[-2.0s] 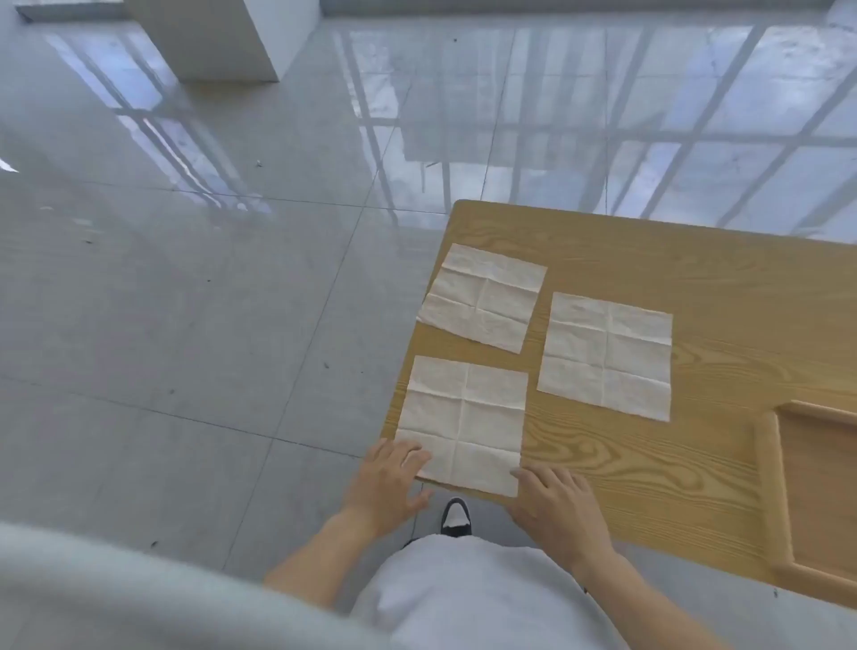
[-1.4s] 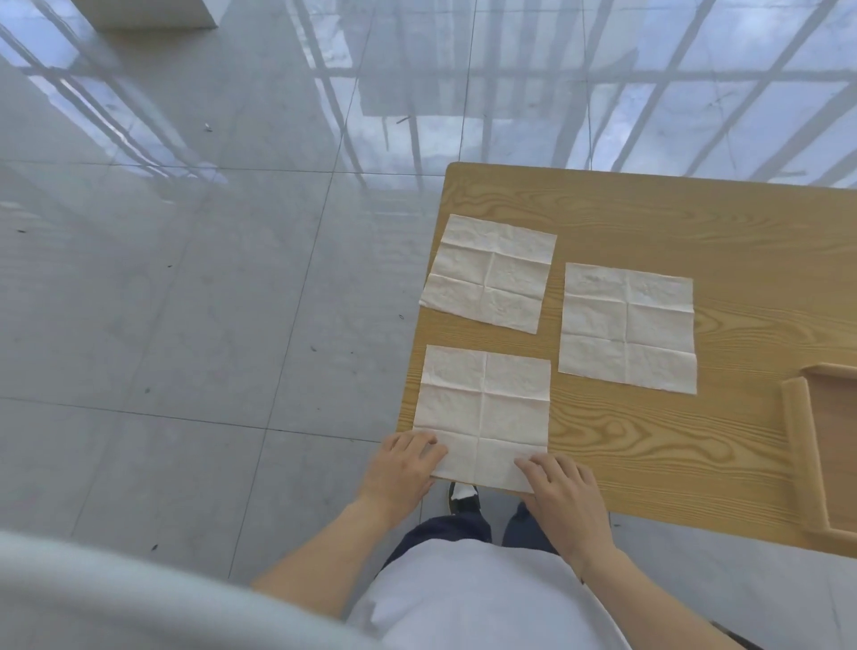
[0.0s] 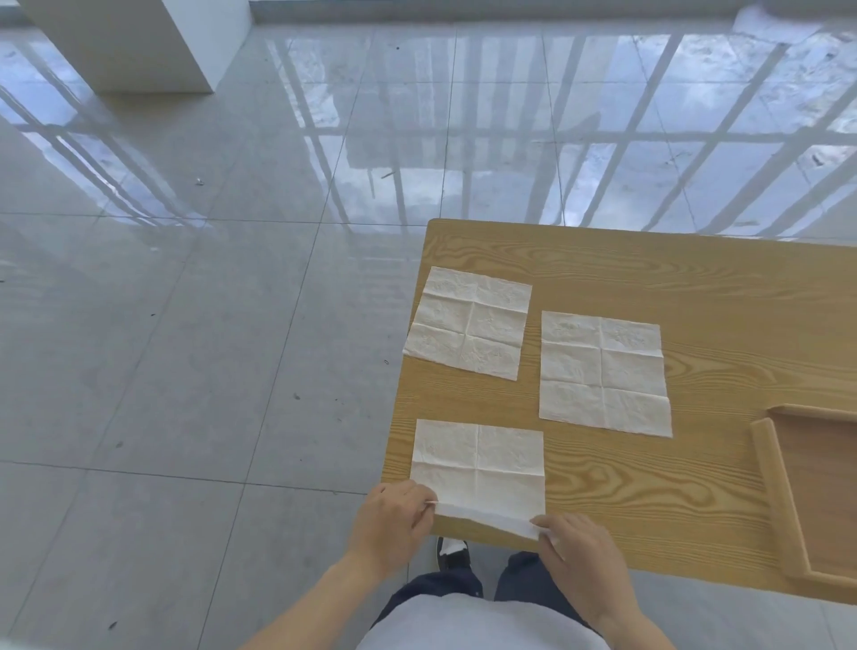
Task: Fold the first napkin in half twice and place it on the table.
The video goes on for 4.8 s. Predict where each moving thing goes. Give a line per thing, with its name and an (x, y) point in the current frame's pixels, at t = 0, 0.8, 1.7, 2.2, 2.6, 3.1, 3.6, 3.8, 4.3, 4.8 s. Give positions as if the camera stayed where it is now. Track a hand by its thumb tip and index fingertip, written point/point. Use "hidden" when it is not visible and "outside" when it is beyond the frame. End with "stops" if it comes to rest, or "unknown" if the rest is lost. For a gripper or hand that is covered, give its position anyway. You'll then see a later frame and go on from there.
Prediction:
white paper napkin: (478, 476) (479, 471) (480, 474) (490, 470) (485, 489) (488, 490) (495, 489) (516, 492) (527, 494) (516, 457)
left hand: (430, 505)/(433, 503) (433, 488)/(434, 465) (435, 461)/(438, 460) (434, 468)/(440, 469) (434, 511)/(437, 489) (442, 481)/(430, 464) (457, 480)/(453, 450) (496, 488)/(495, 456) (520, 503)/(514, 477) (488, 531)/(492, 486)
right hand: (542, 549)/(532, 534) (536, 516)/(533, 487) (530, 473)/(529, 473) (549, 494)/(546, 486) (551, 542)/(541, 508) (547, 532)/(585, 484) (545, 532)/(583, 485) (546, 533)/(583, 485) (548, 533)/(584, 482) (530, 561)/(535, 509)

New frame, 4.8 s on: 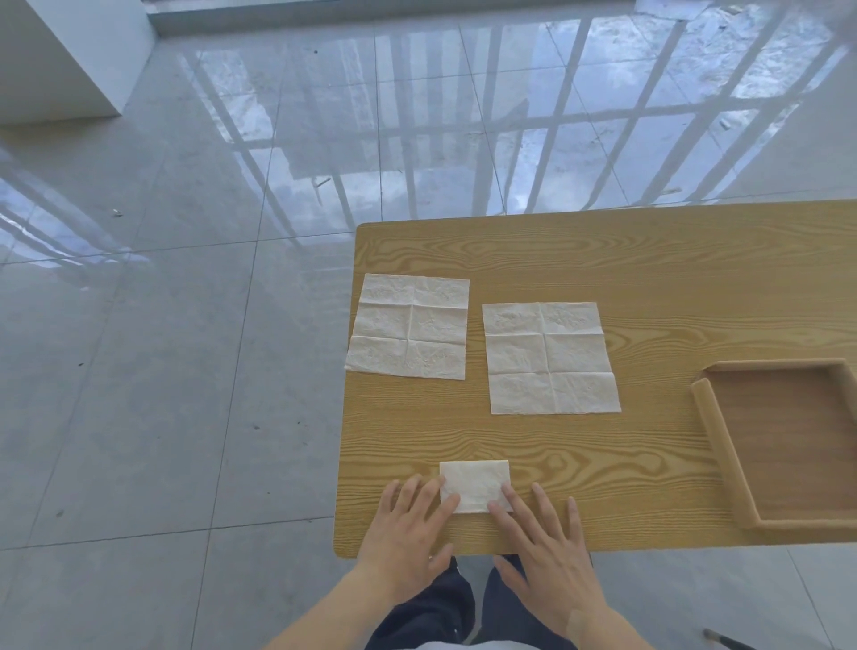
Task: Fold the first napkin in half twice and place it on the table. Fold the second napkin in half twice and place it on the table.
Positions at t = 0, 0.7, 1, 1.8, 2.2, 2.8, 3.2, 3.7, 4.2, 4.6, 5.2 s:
left hand: (452, 544)/(451, 495) (459, 505)/(455, 474) (485, 416)/(487, 396) (512, 441)/(516, 423) (500, 395)/(511, 393) (492, 404)/(511, 391) (498, 376)/(505, 367) (497, 368)/(492, 351) (513, 365)/(515, 351) (512, 364)/(514, 354) (509, 354)/(515, 352)
right hand: (498, 565)/(497, 509) (509, 501)/(505, 458) (580, 422)/(573, 381) (632, 438)/(619, 418) (635, 437)/(614, 414) (616, 409)/(613, 405) (611, 385)/(601, 373) (613, 373)/(615, 375) (597, 394)/(593, 374) (592, 376)/(592, 372) (606, 371)/(608, 368)

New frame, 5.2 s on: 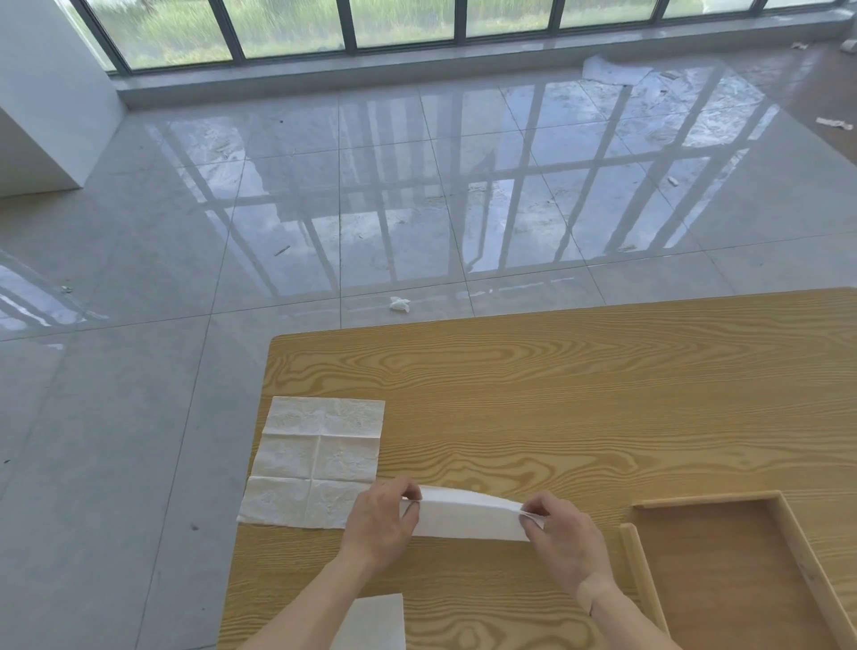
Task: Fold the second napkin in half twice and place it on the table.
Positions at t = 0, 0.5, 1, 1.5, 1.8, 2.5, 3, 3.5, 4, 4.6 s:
white paper napkin: (469, 515) (467, 519) (466, 520) (476, 520) (503, 522) (509, 522) (498, 523) (499, 531) (467, 550) (384, 588)
left hand: (416, 502)/(422, 500) (408, 492)/(410, 493) (412, 513)/(398, 476) (428, 512)/(426, 488) (484, 515)/(484, 492) (490, 507)/(488, 487) (477, 513)/(471, 488) (465, 516)/(473, 506) (436, 534)/(438, 527) (342, 595)/(347, 586)
right hand: (522, 522)/(523, 521) (519, 518)/(514, 507) (512, 559)/(557, 498) (506, 597)/(556, 520) (506, 598)/(554, 521) (509, 596)/(555, 519) (519, 528)/(525, 482) (526, 531)/(529, 512) (497, 547)/(498, 544) (413, 595)/(414, 585)

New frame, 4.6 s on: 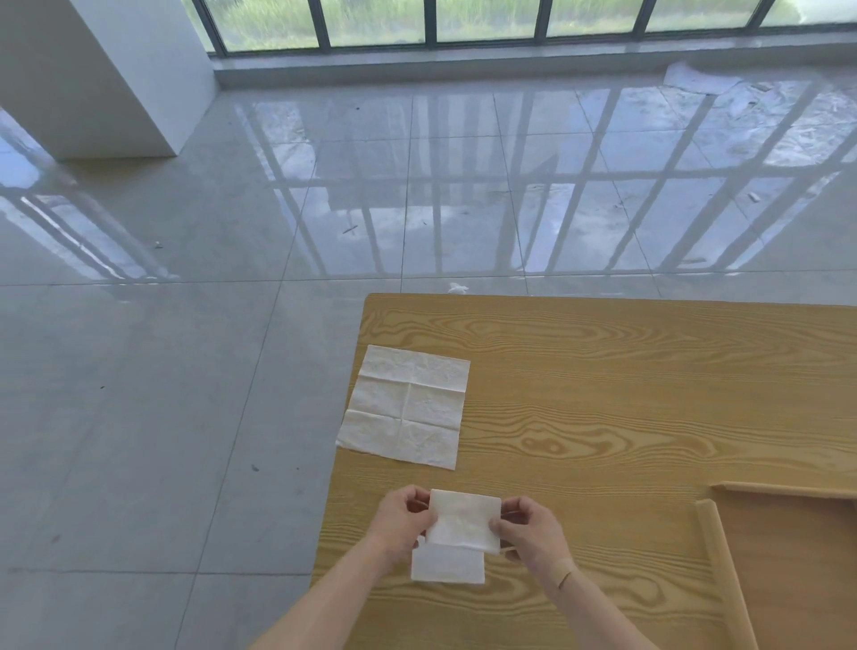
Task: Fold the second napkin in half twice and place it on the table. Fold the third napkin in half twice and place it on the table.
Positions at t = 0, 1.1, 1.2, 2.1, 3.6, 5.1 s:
white paper napkin: (465, 520) (447, 554) stops
white paper napkin: (404, 405) (404, 405) (404, 405) (404, 405) (404, 430) (421, 447)
left hand: (432, 516)/(436, 510) (408, 557)/(412, 544) (407, 557)/(411, 544) (383, 517)/(380, 513) (366, 468)/(369, 467) (367, 443)/(370, 425)
right hand: (495, 528)/(496, 519) (474, 563)/(479, 547) (474, 564)/(479, 547) (470, 525)/(479, 500) (449, 507)/(441, 485) (467, 460)/(469, 446)

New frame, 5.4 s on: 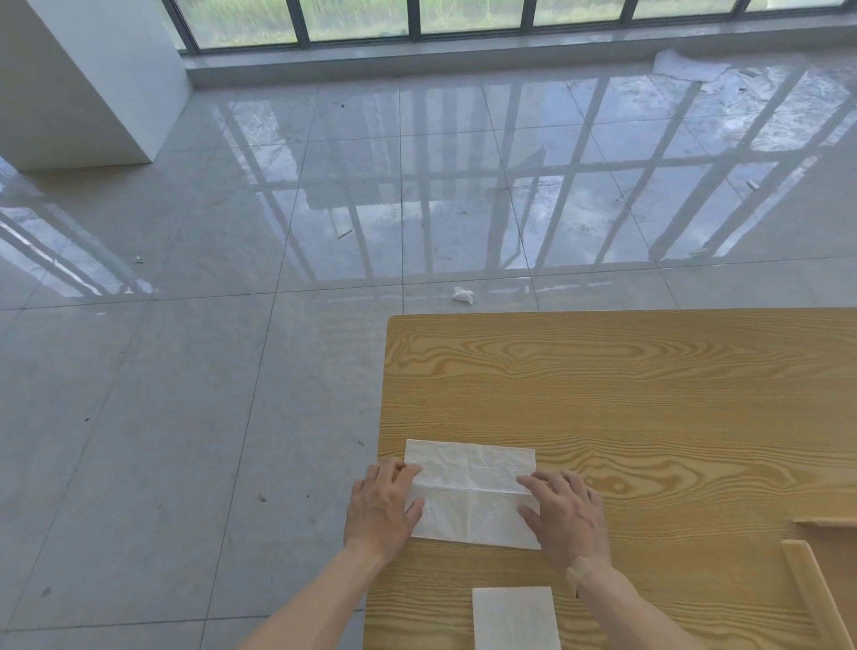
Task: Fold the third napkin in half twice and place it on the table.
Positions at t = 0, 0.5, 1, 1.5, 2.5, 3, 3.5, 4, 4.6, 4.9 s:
white paper napkin: (469, 493) (470, 497) (476, 485) (475, 487) (479, 492) (482, 495) (515, 492) stops
left hand: (420, 495)/(418, 465) (424, 488)/(424, 482) (415, 477)/(419, 475) (409, 514)/(414, 506) (422, 490)/(419, 466) (426, 482)/(427, 465) (495, 473)/(494, 453) (494, 473)/(497, 455) (521, 538)/(504, 482) (507, 541)/(493, 483)
right hand: (521, 509)/(521, 483) (519, 509)/(519, 503) (534, 485)/(530, 482) (538, 529)/(535, 519) (530, 567)/(584, 479) (530, 576)/(582, 480) (530, 578)/(578, 481) (531, 568)/(583, 477) (514, 551)/(516, 496) (530, 545)/(543, 491)

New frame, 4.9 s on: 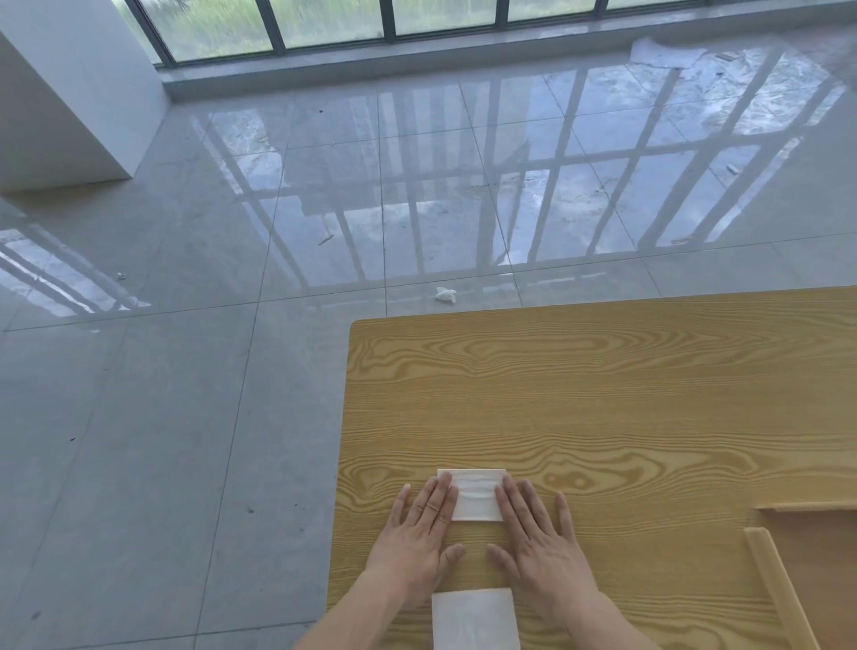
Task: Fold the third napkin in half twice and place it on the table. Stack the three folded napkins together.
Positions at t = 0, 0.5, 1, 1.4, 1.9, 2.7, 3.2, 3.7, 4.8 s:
white paper napkin: (473, 495) (473, 496) (472, 505) (478, 552) (474, 622) (472, 634) (474, 639) (477, 617) (481, 613)
left hand: (467, 543)/(453, 485) (448, 484)/(450, 448) (447, 489)/(451, 484) (444, 541)/(444, 532) (439, 615)/(439, 604) (442, 614)/(440, 581) (446, 617)/(447, 600) (450, 623)/(453, 601) (448, 632)/(459, 563)
right hand: (490, 546)/(505, 490) (484, 507)/(488, 461) (486, 504)/(482, 479) (508, 556)/(503, 546) (503, 617)/(502, 598) (497, 626)/(502, 580) (491, 632)/(496, 597) (501, 636)/(495, 614) (497, 636)/(486, 611)

